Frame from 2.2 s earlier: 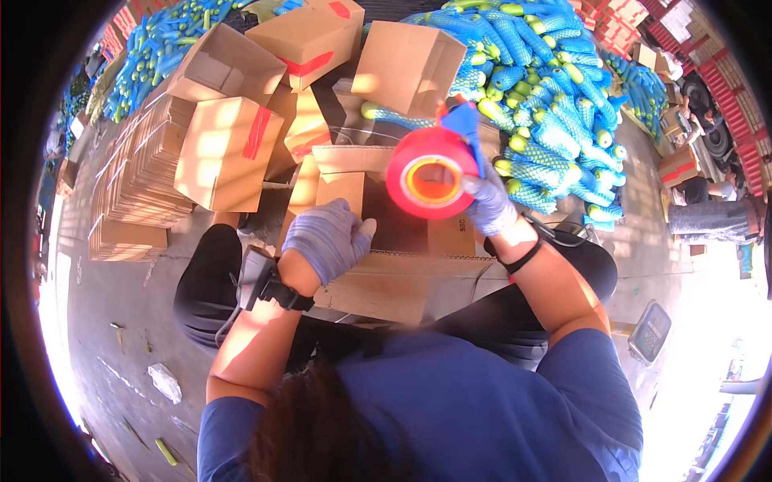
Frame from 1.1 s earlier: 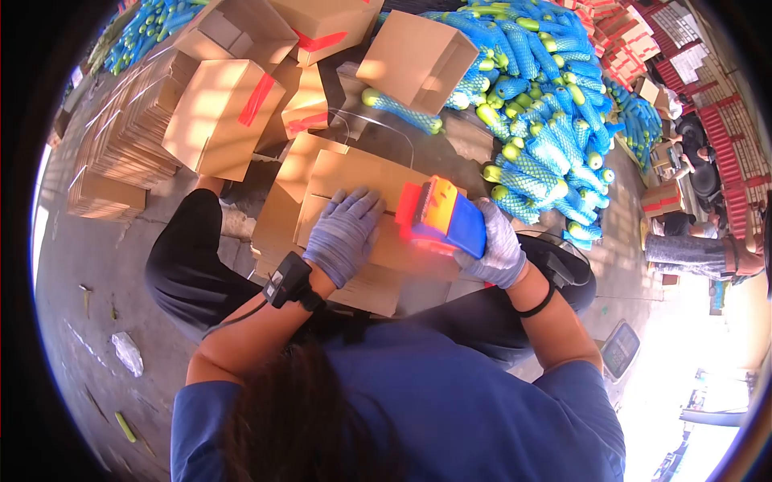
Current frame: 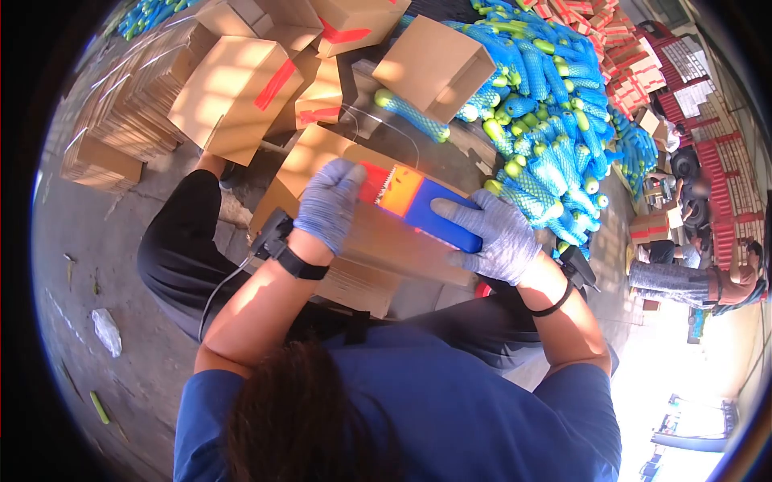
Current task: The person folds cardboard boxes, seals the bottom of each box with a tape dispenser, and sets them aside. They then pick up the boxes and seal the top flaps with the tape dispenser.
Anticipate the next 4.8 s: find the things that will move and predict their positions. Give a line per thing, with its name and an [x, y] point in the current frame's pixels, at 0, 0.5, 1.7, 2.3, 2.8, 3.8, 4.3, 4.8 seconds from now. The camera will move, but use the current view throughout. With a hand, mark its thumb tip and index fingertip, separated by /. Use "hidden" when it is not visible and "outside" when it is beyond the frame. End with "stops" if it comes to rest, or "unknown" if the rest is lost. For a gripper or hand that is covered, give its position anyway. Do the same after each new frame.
tape dispenser with red tape: [420, 205] [379, 190] [487, 236] [497, 253] [460, 271] [528, 61] [425, 201] [463, 172]
brown cardboard box: [392, 223] [388, 226] [387, 217] [375, 211] [359, 213] outside [463, 0] [463, 0]
brown cardboard box: [350, 283] [350, 283] [350, 283] [350, 283] [350, 283] [350, 283] [343, 219] [374, 149]
left hand: [357, 171]/[360, 176] [297, 184]/[299, 188] [386, 188]/[394, 143] [393, 213]/[404, 166] [465, 280]/[486, 245] [340, 15]/outside [282, 190]/[274, 187] [270, 161]/[276, 163]
right hand: [449, 263]/[442, 204] [404, 225]/[385, 185] [517, 266]/[492, 238] [518, 270]/[494, 253] [452, 254]/[450, 245] [559, 97]/[547, 67] [438, 201]/[432, 200] [474, 183]/[474, 169]

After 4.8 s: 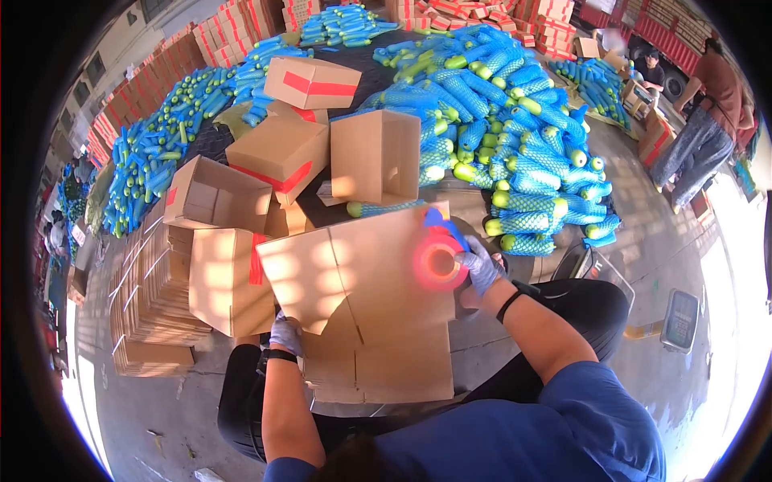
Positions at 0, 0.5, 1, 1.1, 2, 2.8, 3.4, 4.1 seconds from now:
tape dispenser with red tape: [440, 253] [383, 344] [391, 359] [395, 354] [350, 436] [432, 301] [400, 307] [436, 325]
brown cardboard box: [359, 275] [383, 308] [377, 317] [379, 316] [393, 314] [406, 359] [412, 352] [384, 324]
left hand: [291, 316]/[297, 314] [268, 313]/[286, 307] [309, 339]/[306, 327] [307, 331]/[303, 322] [348, 289]/[331, 286] [350, 290]/[351, 279] [331, 347]/[322, 330] [356, 312]/[349, 309]
right hand: [454, 258]/[451, 243] [415, 344]/[397, 317] [428, 357]/[402, 332] [432, 355]/[406, 329] [397, 432]/[366, 407] [453, 286]/[430, 281] [421, 313]/[405, 285] [460, 351]/[450, 306]

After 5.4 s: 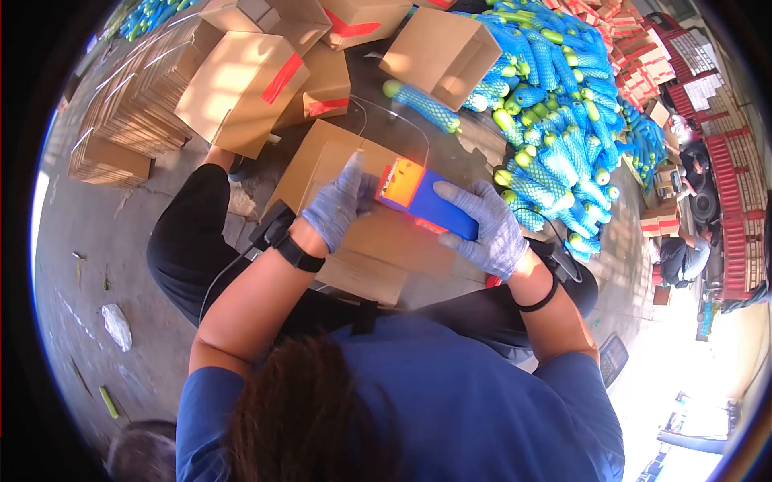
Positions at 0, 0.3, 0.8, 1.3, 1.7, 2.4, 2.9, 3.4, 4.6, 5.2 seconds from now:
tape dispenser with red tape: [425, 200] [424, 205] [396, 197] [395, 195] [415, 202] [479, 255] [475, 248] [478, 183] [425, 193] [462, 196]
brown cardboard box: [386, 223] [386, 217] [379, 215] [374, 212] [376, 215] [363, 207] [355, 212] [364, 186] outside outside
brown cardboard box: [352, 275] [352, 275] [352, 275] [352, 275] [352, 275] [352, 275] [352, 275] [352, 275] [341, 216] [363, 236]
left hand: [368, 164]/[386, 182] [379, 171]/[388, 180] [267, 148]/[270, 154] [305, 171]/[289, 152] [360, 195]/[358, 153] [363, 221]/[371, 169] [421, 245]/[435, 202] [350, 184]/[315, 145] [275, 162]/[284, 166] [278, 174]/[283, 159]
right hand: [441, 244]/[443, 187] [440, 252]/[439, 197] [416, 231]/[402, 188] [412, 225]/[399, 189] [442, 235]/[424, 201] [473, 258]/[458, 243] [473, 246]/[467, 226] [506, 180]/[479, 162] [434, 192]/[434, 193] [471, 233]/[493, 188]

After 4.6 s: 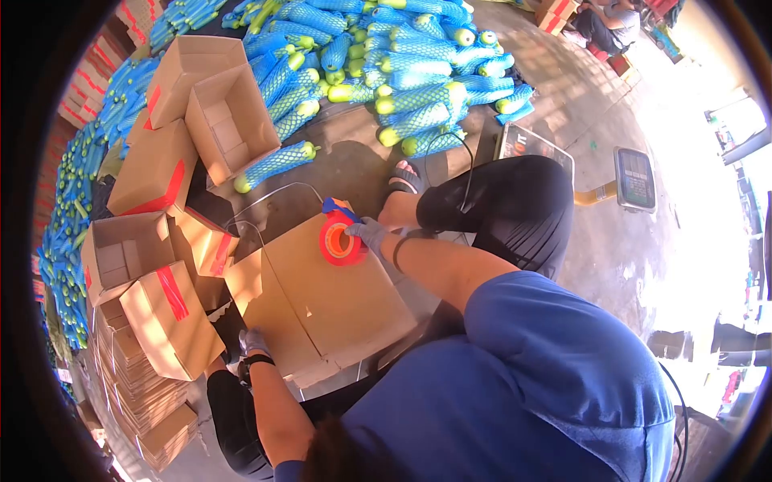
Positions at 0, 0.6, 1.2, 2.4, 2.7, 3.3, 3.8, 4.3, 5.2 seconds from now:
tape dispenser with red tape: [341, 234] [290, 333] [283, 352] [347, 361] [349, 364] [315, 391] [307, 415] [342, 259] [296, 264]
brown cardboard box: [323, 295] [348, 323] [349, 352] [337, 307] [321, 320] [318, 305] [313, 285] [343, 338] [299, 291]
left hand: [241, 324]/[249, 320] [245, 344]/[237, 330] [261, 320]/[251, 309] [255, 311]/[251, 302] [241, 341]/[239, 331] [239, 315]/[225, 315] [239, 271]/[228, 267] [243, 266]/[234, 265] [286, 335]/[276, 346]
right hand: [344, 227]/[349, 222] [345, 323]/[309, 281] [340, 357]/[306, 316] [376, 345]/[349, 331] [387, 347]/[344, 330] [362, 377]/[331, 354] [348, 401]/[313, 381] [373, 239]/[310, 223] [314, 265]/[284, 244]

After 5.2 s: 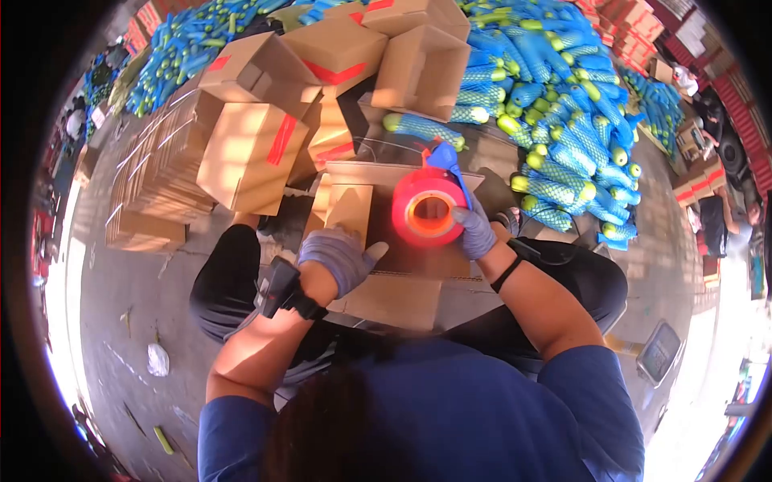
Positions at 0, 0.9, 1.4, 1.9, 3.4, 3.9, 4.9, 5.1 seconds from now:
tape dispenser with red tape: [431, 200] [434, 243] [421, 215] [411, 221] [548, 242] [498, 241] [474, 174] [487, 53]
brown cardboard box: [396, 223] [408, 231] [402, 232] [407, 240] [402, 235] [389, 241] [378, 205] [351, 23]
left hand: [371, 239]/[348, 242] [383, 214]/[382, 170] [377, 237]/[377, 221] [372, 202]/[377, 207] [371, 250]/[367, 205] [442, 276]/[447, 226] [336, 217]/[287, 187] [289, 112]/[237, 90]
right hand: [451, 210]/[430, 182] [446, 269]/[454, 230] [441, 252]/[437, 199] [436, 264]/[422, 214] [571, 259]/[548, 241] [489, 245]/[478, 232] [513, 172]/[476, 141] [541, 89]/[510, 45]

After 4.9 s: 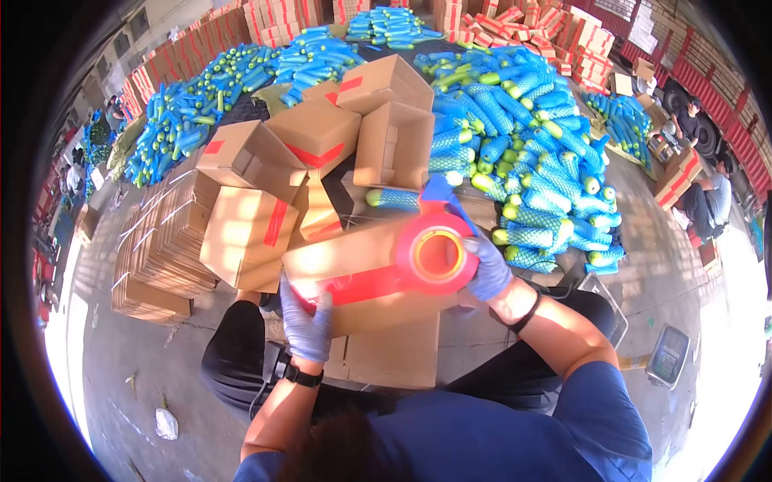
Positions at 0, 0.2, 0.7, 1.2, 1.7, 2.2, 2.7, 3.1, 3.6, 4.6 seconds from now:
tape dispenser with red tape: [435, 241] [425, 139] [410, 270] [425, 278] [372, 304] [382, 325] [385, 328] [354, 352] [359, 362] [403, 273]
brown cardboard box: [368, 277] [325, 109] [298, 112] stops
brown cardboard box: [380, 355] [380, 355] [370, 319] [369, 309] [373, 284] [377, 288] [383, 286] [390, 288] [381, 302] [388, 282]
left hand: [327, 291]/[284, 267] [279, 203]/[235, 184] [313, 315]/[308, 308] [313, 305]/[311, 304] [299, 279]/[305, 276] [312, 298]/[309, 290] [311, 289]/[307, 283] [324, 256]/[316, 256] [350, 255]/[344, 253] [355, 300]/[323, 273]
right hand: [466, 233]/[436, 212] [468, 162]/[446, 124] [421, 273]/[419, 264] [434, 280]/[435, 273] [401, 306]/[392, 285] [409, 321]/[394, 302] [413, 328]/[403, 310] [387, 356]/[375, 332] [397, 369]/[377, 335] [424, 270]/[393, 259]

